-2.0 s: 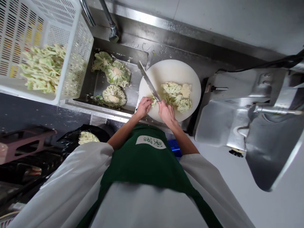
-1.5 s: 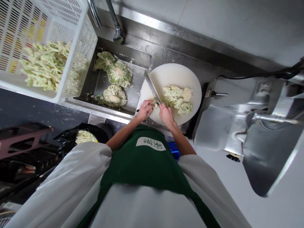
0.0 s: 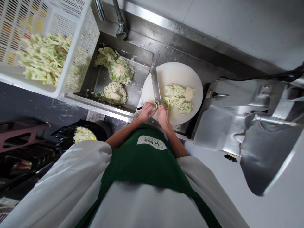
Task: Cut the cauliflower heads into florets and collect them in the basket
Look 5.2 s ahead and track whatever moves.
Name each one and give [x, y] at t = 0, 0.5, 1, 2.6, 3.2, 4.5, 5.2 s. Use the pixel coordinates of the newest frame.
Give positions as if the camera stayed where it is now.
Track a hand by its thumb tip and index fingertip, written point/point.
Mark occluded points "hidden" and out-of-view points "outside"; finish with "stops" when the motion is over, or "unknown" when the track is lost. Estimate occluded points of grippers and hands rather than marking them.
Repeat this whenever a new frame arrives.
steel cleaver: [156, 87] [152, 87] [185, 90] [167, 106] [163, 109] [164, 86] [157, 88]
cauliflower chunk: hidden hidden hidden [173, 88] [168, 86] [157, 95] [157, 96]
left hand: [156, 110]/[155, 108] [153, 107]/[154, 105] [170, 112]/[169, 98] unknown
right hand: [159, 107]/[159, 108] [157, 107]/[158, 107] [180, 112]/[178, 113] [170, 122]/[170, 124] [167, 127]/[167, 128] [165, 110]/[164, 109] [161, 110]/[159, 108]

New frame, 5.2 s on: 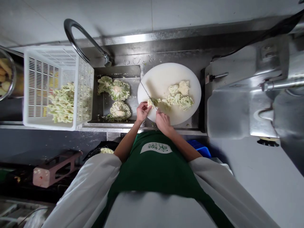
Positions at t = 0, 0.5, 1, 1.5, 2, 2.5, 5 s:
steel cleaver: [149, 96] [158, 96] [162, 108] [162, 112] [156, 108] [159, 111] [163, 108]
right hand: [159, 115]/[158, 113] [164, 110]/[165, 111] [172, 124]/[172, 125] [171, 127]/[172, 129] [167, 123]/[168, 123] [171, 125]/[173, 126] [172, 125]/[172, 123]

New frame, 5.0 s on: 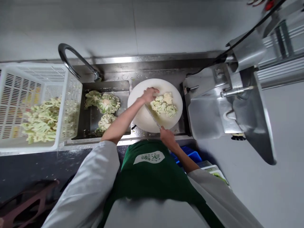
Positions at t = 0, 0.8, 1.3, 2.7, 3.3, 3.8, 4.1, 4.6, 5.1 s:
steel cleaver: [153, 117] [156, 115] [150, 106] [154, 112] [146, 101] [143, 103] [144, 105] [176, 103] [158, 118]
cauliflower chunk: [159, 99] [142, 102] [147, 116] [147, 115] [136, 117] [136, 119] [140, 117] [146, 112] hidden
right hand: [162, 131]/[162, 130] [164, 128]/[164, 129] [158, 124]/[159, 124] [162, 125]/[164, 126] [157, 117]/[159, 117] [155, 117]/[156, 117] [155, 117]/[156, 117] [177, 121]/[178, 122] [165, 130]/[166, 132]

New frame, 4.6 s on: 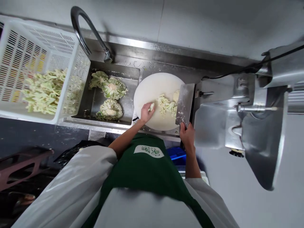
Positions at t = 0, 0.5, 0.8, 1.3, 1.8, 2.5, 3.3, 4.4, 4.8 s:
steel cleaver: [185, 104] [162, 116] [157, 114] [159, 117] [160, 118] [166, 112] [150, 104] [157, 108] [150, 111]
small cauliflower cluster: hidden hidden hidden [160, 94] [154, 96] stops
large cauliflower chunk: [164, 103] [164, 103] [164, 103] [164, 103] [171, 105] [149, 97] [148, 112] [147, 110] [142, 111]
left hand: [154, 106]/[153, 104] [38, 85]/[19, 87] [110, 79]/[108, 77] [161, 101]/[161, 97] [176, 108]/[172, 104] [149, 92]/[151, 96] [147, 114]/[146, 113] [146, 115]/[144, 110] [143, 114]/[143, 113]
right hand: [182, 124]/[182, 124] [166, 129]/[167, 131] [165, 129]/[165, 130] [166, 134]/[166, 134] [166, 131]/[165, 131] [170, 127]/[170, 129] [159, 124]/[159, 125] [164, 127]/[165, 127] [160, 129]/[162, 130]

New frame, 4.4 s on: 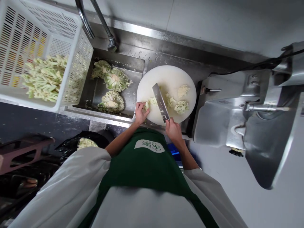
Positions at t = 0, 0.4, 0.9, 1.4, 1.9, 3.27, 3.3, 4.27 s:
steel cleaver: [161, 102] [154, 105] [155, 109] [154, 107] [155, 113] [163, 112] [163, 112] [161, 116]
large cauliflower chunk: [151, 103] [145, 104] [145, 102] [146, 103] [145, 103] [156, 105] [156, 105] [154, 106]
left hand: [149, 109]/[147, 104] [146, 107]/[146, 106] [146, 107]/[146, 105] [146, 106]/[146, 106] [146, 106]/[146, 106] [155, 107]/[155, 107] [154, 107]/[155, 107] [152, 108]/[152, 106]
right hand: [167, 121]/[167, 122] [163, 123]/[164, 124] [164, 124]/[165, 125] [164, 124]/[165, 126] [163, 127]/[164, 128] [168, 131]/[169, 132] stops

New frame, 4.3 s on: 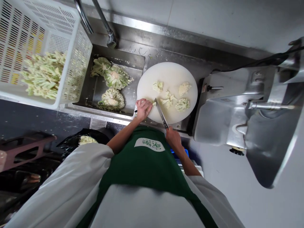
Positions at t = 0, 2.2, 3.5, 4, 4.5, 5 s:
steel cleaver: [161, 113] [158, 108] [164, 105] [164, 106] [160, 102] [164, 102]
round cauliflower chunk: [182, 104] [185, 102] hidden [156, 103] [155, 102] [153, 99]
left hand: [152, 106]/[152, 104] [181, 107]/[190, 104] unknown
right hand: [168, 130]/[168, 131] [165, 125]/[165, 124] [168, 121]/[169, 122] [169, 123]/[168, 125] [166, 118]/[166, 120] [169, 116]/[169, 118]

